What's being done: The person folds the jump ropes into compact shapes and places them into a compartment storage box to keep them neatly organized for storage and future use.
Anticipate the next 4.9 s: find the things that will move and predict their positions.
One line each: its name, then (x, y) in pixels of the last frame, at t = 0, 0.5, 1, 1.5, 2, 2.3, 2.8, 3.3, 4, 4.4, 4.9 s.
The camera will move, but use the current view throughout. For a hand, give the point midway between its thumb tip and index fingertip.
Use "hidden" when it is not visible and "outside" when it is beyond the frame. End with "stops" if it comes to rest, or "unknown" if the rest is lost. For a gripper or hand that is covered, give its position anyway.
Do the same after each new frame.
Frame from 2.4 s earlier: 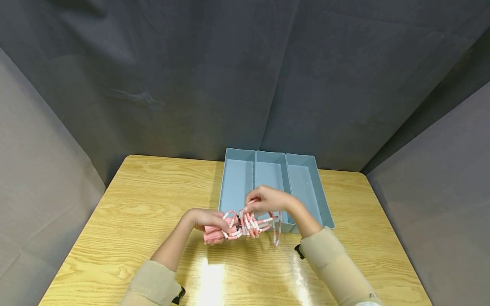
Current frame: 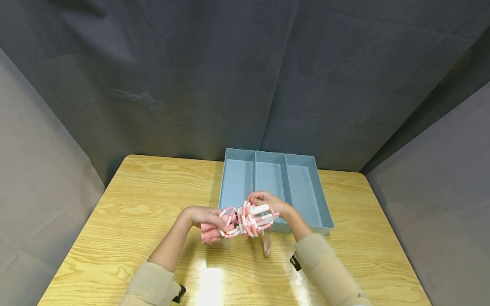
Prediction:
pink and white beaded jump rope: (238, 221) (237, 217) (236, 211) (234, 208) (232, 205) (230, 203) (230, 202) (226, 199) stops
left hand: (235, 231) (233, 228) (233, 223) (234, 217) (232, 215) (230, 214) (229, 214) stops

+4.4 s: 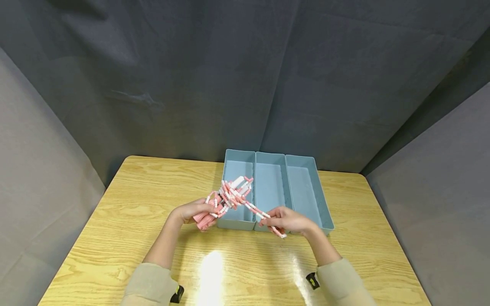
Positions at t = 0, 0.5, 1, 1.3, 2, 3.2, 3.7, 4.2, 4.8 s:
pink and white beaded jump rope: (225, 201) (226, 202) (228, 206) (229, 208) (230, 219) (233, 232) (236, 233) stops
left hand: (225, 212) (226, 213) (226, 218) (227, 220) (227, 229) (231, 241) (233, 242) stops
right hand: (268, 223) (272, 220) (268, 219) (266, 218) (266, 219) (265, 219) (263, 218) (263, 216) (260, 211)

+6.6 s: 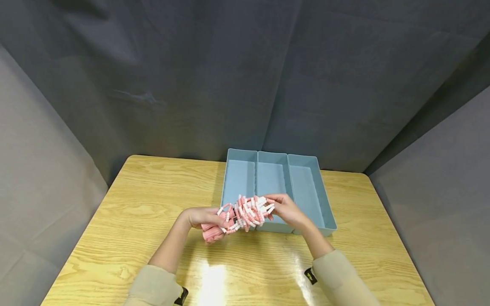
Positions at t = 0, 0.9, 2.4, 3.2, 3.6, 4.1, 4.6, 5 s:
right hand: (268, 199) (268, 205) (269, 200) (266, 202) (270, 206) (276, 207) (271, 208) (269, 203)

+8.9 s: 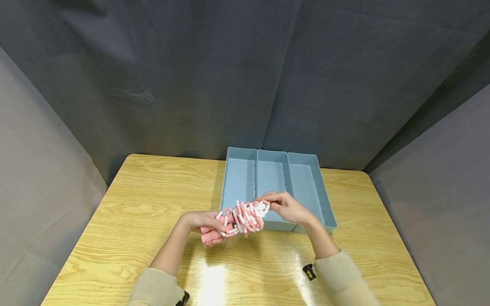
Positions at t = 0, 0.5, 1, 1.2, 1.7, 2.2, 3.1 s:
pink and white beaded jump rope: (235, 222) (235, 218) (235, 220) (235, 221) (233, 223) (236, 219) (240, 192)
left hand: (233, 232) (234, 228) (233, 230) (233, 231) (231, 232) (236, 230) (245, 207)
right hand: (267, 201) (266, 197) (268, 197) (268, 197) (268, 200) (268, 194) (288, 180)

